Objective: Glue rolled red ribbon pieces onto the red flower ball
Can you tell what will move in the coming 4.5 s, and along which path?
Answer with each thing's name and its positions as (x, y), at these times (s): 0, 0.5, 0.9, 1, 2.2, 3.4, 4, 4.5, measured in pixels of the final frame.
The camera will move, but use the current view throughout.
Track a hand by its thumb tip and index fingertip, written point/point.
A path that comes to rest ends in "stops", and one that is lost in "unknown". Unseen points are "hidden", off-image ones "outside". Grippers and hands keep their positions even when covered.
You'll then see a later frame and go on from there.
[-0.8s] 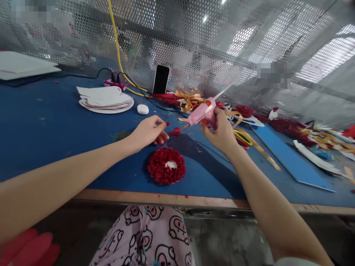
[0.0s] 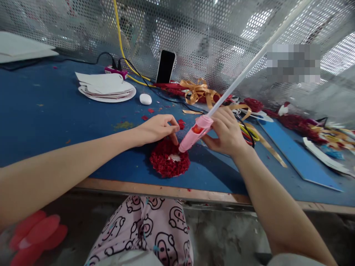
pink hot glue gun: (197, 132) (196, 134) (197, 134) (197, 134) (205, 120) stops
small rolled red ribbon piece: hidden hidden hidden hidden (182, 123) (174, 142) (175, 149) (175, 150)
left hand: (180, 129)/(177, 131) (180, 130)/(177, 132) (181, 131)/(178, 132) (181, 131)/(178, 132) (181, 125)/(179, 129) (170, 147)/(173, 145) (169, 148)/(172, 149) (168, 150)/(172, 149)
right hand: (198, 133)/(198, 124) (197, 134)/(196, 126) (199, 134)/(196, 128) (202, 133)/(196, 128) (206, 124)/(207, 121) (186, 141)/(186, 142) (183, 152)/(180, 156) (183, 153)/(180, 157)

